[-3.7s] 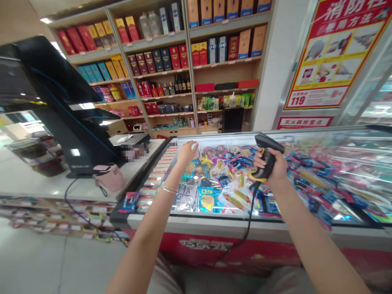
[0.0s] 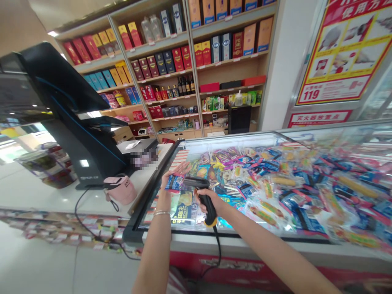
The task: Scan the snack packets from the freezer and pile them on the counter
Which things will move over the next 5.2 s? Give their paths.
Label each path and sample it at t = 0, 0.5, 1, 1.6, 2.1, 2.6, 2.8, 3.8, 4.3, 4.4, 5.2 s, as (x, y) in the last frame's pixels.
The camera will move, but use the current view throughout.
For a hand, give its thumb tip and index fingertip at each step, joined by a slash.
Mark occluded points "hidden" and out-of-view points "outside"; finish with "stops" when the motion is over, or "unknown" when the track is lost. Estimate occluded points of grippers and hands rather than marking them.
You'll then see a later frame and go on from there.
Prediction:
black and yellow barcode scanner: (203, 194) (277, 167) (344, 180) (342, 175) (273, 175) (260, 174) (261, 174) (262, 176) (251, 170) (239, 170) (192, 189)
clear packet with yellow snack: hidden hidden hidden (247, 151) (233, 168) (227, 160) (229, 161) (231, 162) (206, 158) (188, 159) (162, 173)
right hand: (199, 192)/(197, 195) (275, 160)/(272, 161) (345, 173)/(341, 174) (340, 168)/(334, 168) (268, 168)/(267, 171) (257, 169)/(254, 172) (257, 170)/(255, 173) (259, 172)/(257, 175) (247, 165)/(246, 167) (236, 165)/(235, 168) (190, 183)/(188, 186)

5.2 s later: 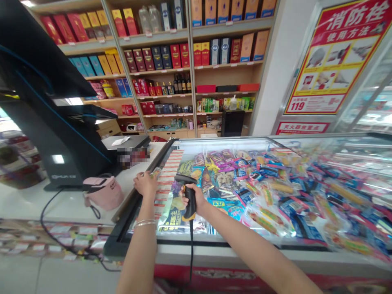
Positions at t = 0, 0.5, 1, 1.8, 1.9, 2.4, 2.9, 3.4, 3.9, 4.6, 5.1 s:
black and yellow barcode scanner: (189, 192) (196, 189) (237, 191) (313, 194) (315, 195) (291, 185) (288, 184) (286, 182) (285, 182) (239, 179) (196, 193)
clear packet with yellow snack: (155, 173) (158, 170) (164, 175) stops
blue and pink snack packet: hidden hidden hidden (247, 170) (245, 167) (240, 160) (242, 160) (236, 158) (238, 158) (165, 165) (157, 182)
left hand: (154, 175)/(149, 173) (158, 171)/(153, 169) (225, 165)/(224, 161) (242, 173)/(235, 165) (240, 170)/(233, 161) (235, 167)/(229, 154) (234, 167)/(231, 154) (230, 163)/(228, 152) (231, 163)/(229, 152) (167, 169)/(162, 159) (161, 185)/(153, 176)

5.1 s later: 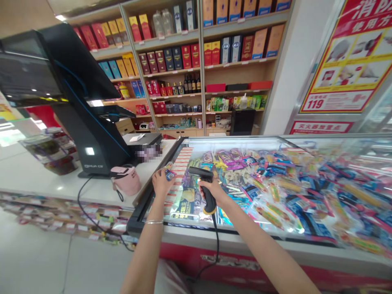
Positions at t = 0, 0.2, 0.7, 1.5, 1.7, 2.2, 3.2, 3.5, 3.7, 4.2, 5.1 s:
black and yellow barcode scanner: (205, 185) (205, 187) (204, 190) (307, 182) (312, 190) (313, 191) (292, 179) (292, 179) (293, 179) (284, 180) (227, 170)
blue and pink snack packet: (257, 191) (257, 191) (257, 191) (257, 191) (255, 191) (242, 176) (238, 159) (238, 159) (238, 160) (237, 160) (179, 157)
left hand: (173, 178)/(165, 169) (172, 178)/(164, 170) (171, 177)/(164, 169) (251, 193)/(244, 179) (253, 198)/(246, 185) (240, 181)/(240, 173) (235, 168)/(231, 157) (235, 168)/(231, 157) (235, 169)/(231, 158) (234, 169)/(230, 157) (180, 163)/(174, 154)
right hand: (197, 183)/(200, 185) (198, 184)/(200, 188) (197, 187)/(199, 189) (294, 177)/(299, 181) (301, 182)/(305, 187) (301, 184)/(304, 188) (283, 185)/(292, 194) (283, 185)/(293, 194) (283, 185)/(292, 194) (274, 184)/(279, 190) (218, 172)/(223, 175)

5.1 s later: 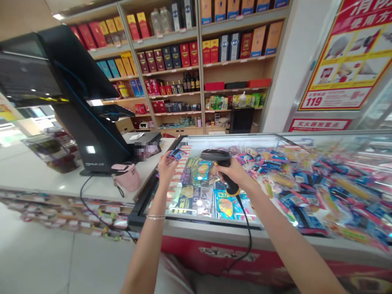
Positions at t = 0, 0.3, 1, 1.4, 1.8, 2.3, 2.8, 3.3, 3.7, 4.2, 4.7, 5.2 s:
black and yellow barcode scanner: (222, 166) (192, 169) (193, 177) (194, 175) (250, 165) (309, 173) (308, 178) (302, 178) (299, 178) stops
blue and pink snack packet: (177, 154) (165, 163) (168, 166) (169, 166) (171, 166) stops
blue and pink snack packet: hidden hidden hidden hidden hidden (252, 165) (255, 164) (243, 160) (244, 159) (241, 167) (239, 163) (248, 160)
left hand: (178, 160)/(173, 151) (168, 163)/(164, 158) (169, 168)/(166, 163) (169, 168)/(165, 162) (185, 163)/(183, 156) (255, 169)/(252, 159) (254, 175)/(256, 165) (241, 156)/(239, 160) (245, 161)/(244, 160) (238, 174)/(240, 164) (242, 166)/(239, 169) (255, 165)/(251, 165)
right hand: (213, 168)/(219, 170) (185, 170)/(189, 172) (188, 175)/(191, 177) (189, 174)/(191, 175) (240, 162)/(243, 164) (296, 167)/(299, 170) (297, 171)/(297, 176) (294, 173)/(292, 179) (290, 176)/(291, 182) (287, 175)/(288, 181) (290, 176)/(290, 180) (289, 178)/(289, 182)

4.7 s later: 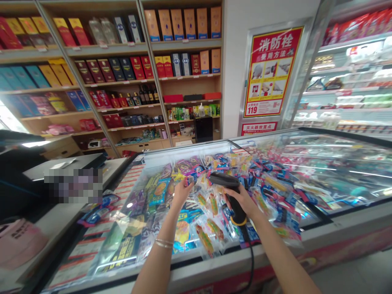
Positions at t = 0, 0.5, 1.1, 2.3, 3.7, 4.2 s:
black and yellow barcode scanner: (231, 191) (230, 193) (231, 191) (130, 217) (185, 188) (251, 185)
blue and pink snack packet: (189, 180) (195, 176) (190, 173) (77, 227) (79, 232) (79, 232)
left hand: (192, 183)/(191, 186) (200, 181)/(200, 180) (195, 177)/(194, 183) (78, 225)/(66, 223) (143, 191)/(143, 183) (211, 182)/(210, 174)
right hand: (224, 189)/(226, 193) (223, 192)/(225, 195) (224, 189)/(226, 194) (123, 211)/(124, 219) (177, 183)/(179, 185) (244, 178)/(245, 181)

